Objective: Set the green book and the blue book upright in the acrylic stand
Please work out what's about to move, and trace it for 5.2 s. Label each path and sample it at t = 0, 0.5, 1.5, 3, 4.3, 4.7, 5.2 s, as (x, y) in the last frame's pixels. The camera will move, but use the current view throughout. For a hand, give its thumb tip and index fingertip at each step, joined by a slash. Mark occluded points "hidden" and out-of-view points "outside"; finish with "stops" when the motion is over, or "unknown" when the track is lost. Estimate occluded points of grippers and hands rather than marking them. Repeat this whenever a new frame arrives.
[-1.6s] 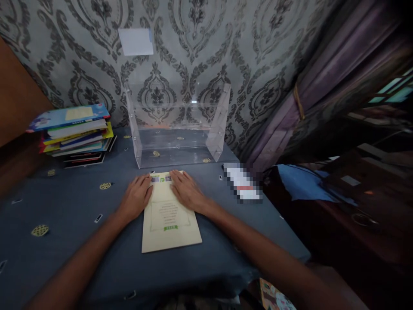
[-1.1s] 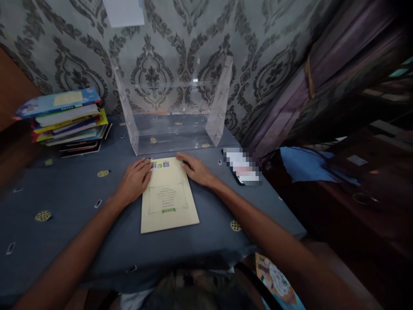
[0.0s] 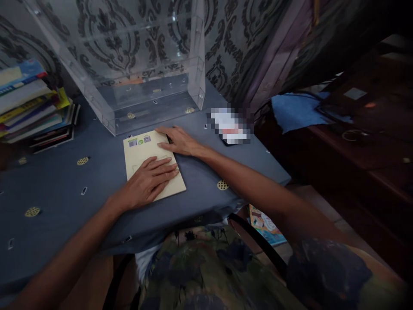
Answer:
green and cream book: (151, 164) (151, 164) (151, 164) (132, 137) (142, 149) stops
left hand: (167, 181)/(181, 174) (168, 194)/(185, 188) (143, 240)/(149, 211) (74, 119)/(110, 127) (109, 131)/(111, 126) (117, 135)/(113, 124) (127, 140)/(111, 126)
right hand: (159, 144)/(153, 130) (158, 146)/(153, 132) (161, 166)/(153, 149) (149, 118)/(142, 128) (158, 122)/(139, 136) (159, 124)/(140, 139) (160, 125)/(139, 137)

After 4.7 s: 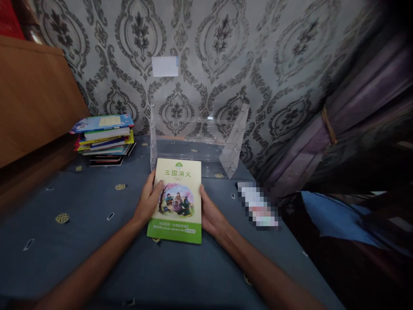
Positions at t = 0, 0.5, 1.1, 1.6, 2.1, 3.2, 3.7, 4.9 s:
green and cream book: (177, 199) (177, 200) (178, 202) (177, 203) (172, 214) stops
left hand: (164, 180)/(163, 170) (168, 186)/(159, 169) (193, 207)/(181, 184) (197, 211)/(183, 184) (180, 211)/(176, 194) (188, 193)/(197, 188) (188, 196)/(197, 192) (170, 258)/(196, 255)
right hand: (197, 182)/(176, 187) (196, 183)/(176, 185) (192, 187)/(183, 180) (192, 193)/(186, 182) (194, 194)/(193, 195) (200, 193)/(196, 178) (200, 194)/(195, 178) (196, 195)/(193, 181)

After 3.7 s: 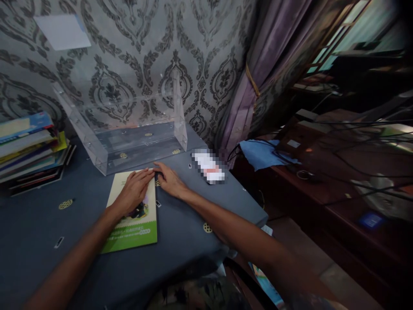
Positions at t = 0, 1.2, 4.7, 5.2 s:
green and cream book: (132, 209) (132, 209) (133, 185) (131, 188)
left hand: (148, 183)/(157, 175) (138, 249)/(160, 233) unknown
right hand: (159, 177)/(150, 163) (155, 179)/(150, 167) (154, 162)/(151, 154) (152, 175)/(152, 161)

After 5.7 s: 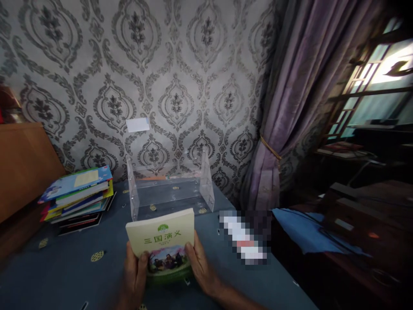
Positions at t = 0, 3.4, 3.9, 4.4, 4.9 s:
green and cream book: (165, 251) (186, 134) (191, 138) stops
right hand: (185, 244)/(182, 227) (201, 133)/(200, 127) (203, 135)/(202, 131) (202, 136)/(200, 136) (201, 134)/(201, 142)

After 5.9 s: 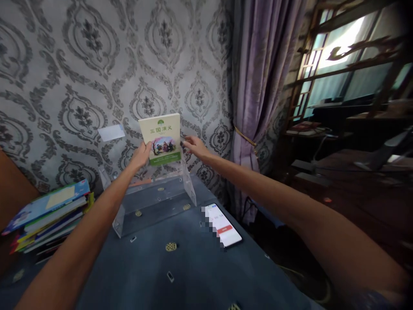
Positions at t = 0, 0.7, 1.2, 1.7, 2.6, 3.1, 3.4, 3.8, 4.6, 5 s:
blue book with yellow panel: (52, 204) (52, 204) (52, 204) (52, 204) (52, 204) (52, 201) (52, 203) (48, 209) (82, 298) (92, 302)
smartphone with lit screen: (221, 225) (219, 224) (205, 202) stops
left hand: (150, 143)/(150, 145) (150, 143)/(149, 146) (150, 143)/(150, 146) (150, 144)/(150, 148) (120, 178)/(116, 169) (78, 203)/(66, 199) (71, 205)/(64, 202) (61, 215)/(62, 215) outside outside/(59, 293)
right hand: (183, 144)/(182, 141) (221, 241)/(223, 214) (206, 214)/(212, 196) (206, 206)/(212, 191) (180, 227)/(177, 217) (175, 245)/(171, 236) (174, 244)/(171, 237) (173, 245)/(170, 241) (172, 246)/(170, 246) (172, 247)/(170, 247)

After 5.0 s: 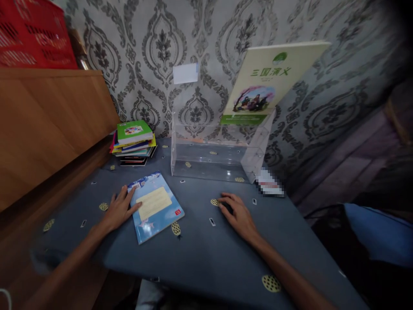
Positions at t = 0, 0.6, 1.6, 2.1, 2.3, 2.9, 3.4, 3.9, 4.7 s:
blue book with yellow panel: (154, 204) (195, 225) (207, 221) stops
left hand: (139, 204)/(135, 188) (177, 215)/(176, 194) (182, 204)/(185, 195) (183, 204)/(185, 195) (184, 204)/(185, 195) (205, 204)/(209, 194) (224, 248)/(240, 246) (203, 267)/(225, 270) (168, 273)/(184, 267)
right hand: (221, 204)/(216, 202) (217, 206)/(213, 201) (179, 199)/(178, 189) (211, 193)/(206, 185) (217, 188)/(209, 183) (217, 186)/(209, 182) (217, 187)/(209, 183) (215, 190)/(208, 184) (168, 280)/(170, 238)

